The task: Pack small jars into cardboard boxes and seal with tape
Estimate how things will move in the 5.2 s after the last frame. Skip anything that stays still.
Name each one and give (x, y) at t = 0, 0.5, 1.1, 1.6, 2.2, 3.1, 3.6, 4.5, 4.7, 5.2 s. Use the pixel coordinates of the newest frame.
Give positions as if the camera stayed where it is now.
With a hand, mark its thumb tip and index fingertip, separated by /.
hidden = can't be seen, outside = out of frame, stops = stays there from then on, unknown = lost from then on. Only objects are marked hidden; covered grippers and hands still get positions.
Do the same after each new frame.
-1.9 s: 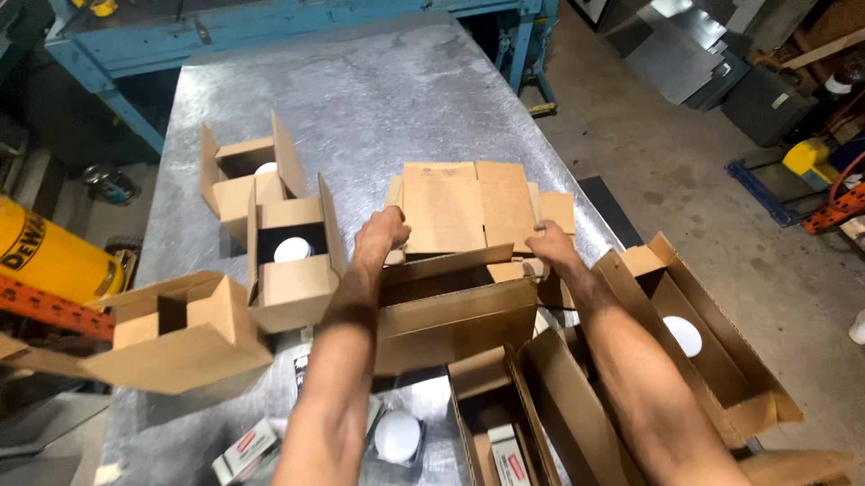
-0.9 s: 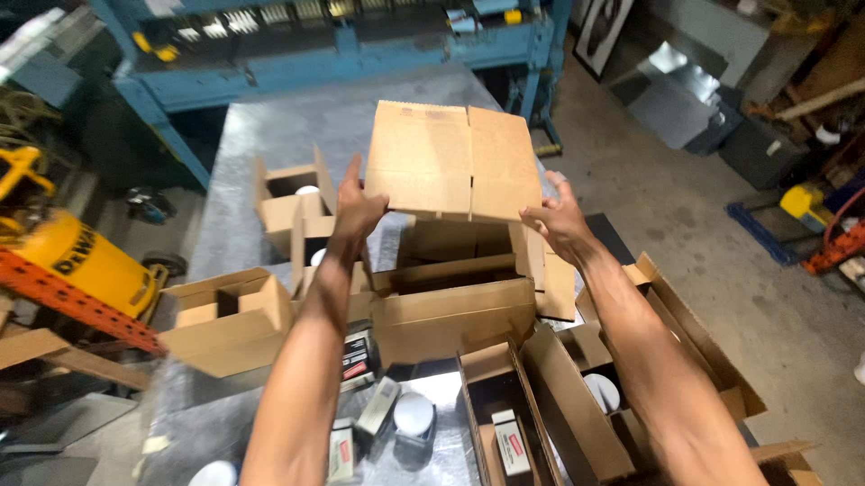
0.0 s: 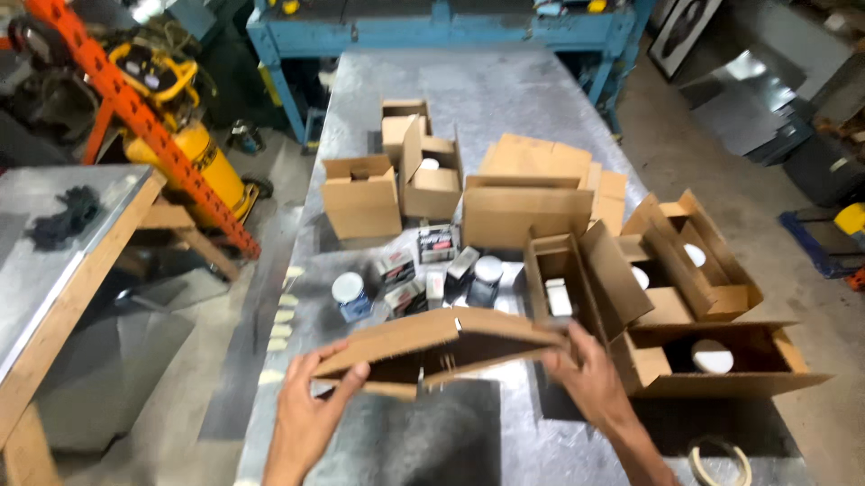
small brown cardboard box with printed stamp: (439, 348) (438, 417) (434, 429) (430, 406) (443, 404) stops
left hand: (361, 370)/(348, 345) outside/(396, 457) outside/(374, 452) (382, 423)/(364, 398) (370, 461)/(381, 430) (419, 416)/(397, 376) (422, 417)/(385, 356) (407, 400)/(413, 377) (406, 401)/(414, 380) (292, 362)/(285, 352)
right hand: (545, 356)/(535, 333) outside/(515, 458) outside/(489, 458) (508, 381)/(502, 382) (504, 391)/(507, 350) (494, 399)/(484, 385) (517, 415)/(485, 400) (477, 421)/(468, 399) (467, 408)/(460, 392) (465, 405)/(466, 389)

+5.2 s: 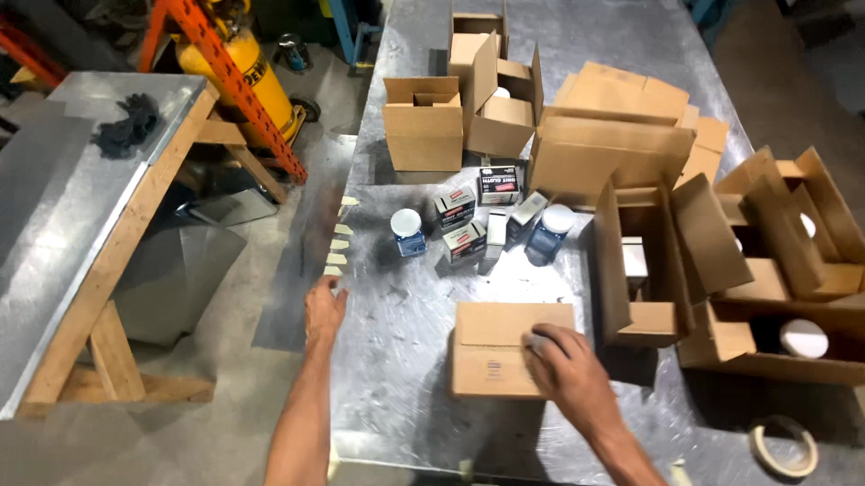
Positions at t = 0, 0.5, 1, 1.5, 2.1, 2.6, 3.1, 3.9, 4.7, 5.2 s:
strip of masking tape: (333, 271) (324, 264) (230, 267) (383, 305) (484, 354) (492, 342) (532, 348) (541, 346) (539, 349) (534, 346)
left hand: (344, 289)/(338, 279) (342, 273)/(338, 272) (225, 269)/(232, 272) (386, 303)/(388, 307) (555, 338)/(551, 346) (553, 334)/(550, 342) (471, 346)/(479, 319) (480, 361)/(477, 339) (477, 363)/(473, 337) (472, 354)/(476, 341)
right hand: (525, 355)/(527, 339) (533, 355)/(528, 331) (534, 354)/(529, 331) (530, 353)/(532, 339) (541, 360)/(554, 350) (554, 347)/(556, 330) (565, 346)/(560, 325) (577, 345)/(578, 351) (523, 380)/(526, 350) (554, 363)/(586, 339)

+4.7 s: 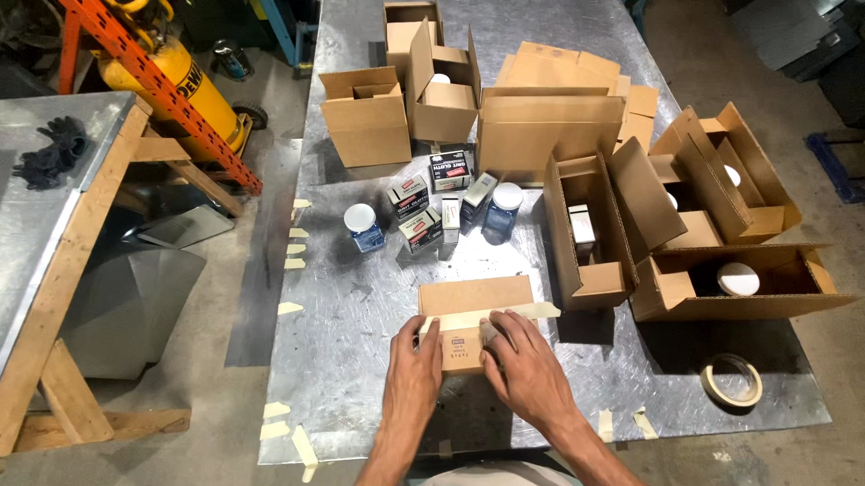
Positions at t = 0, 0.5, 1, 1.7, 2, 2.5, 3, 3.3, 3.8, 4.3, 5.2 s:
small brown cardboard box with printed stamp: (474, 324) (480, 323) (479, 322) (479, 325) (495, 335) (475, 317) (473, 317) (473, 315) (472, 311) (468, 296) (478, 302)
strip of masking tape: (482, 317) (480, 317) (479, 317) (477, 317) (503, 393) hidden hidden hidden hidden hidden hidden
left hand: (440, 345)/(434, 320) (433, 336)/(437, 324) (457, 317)/(429, 330) (418, 333)/(435, 330) (427, 353)/(422, 310) (427, 327)/(416, 317) (414, 331)/(412, 325) (403, 332)/(402, 330) (404, 291)/(386, 267) (437, 300)/(436, 271) (432, 327)/(430, 274)
right hand: (484, 353)/(484, 324) (513, 333)/(542, 306) (502, 314)/(536, 306) (533, 327)/(520, 324) (572, 305)/(534, 316) (533, 323)/(536, 302) (537, 325)/(532, 323) (551, 319)/(544, 313) (526, 249)/(524, 234) (499, 290)/(493, 270) (502, 215)/(513, 177)

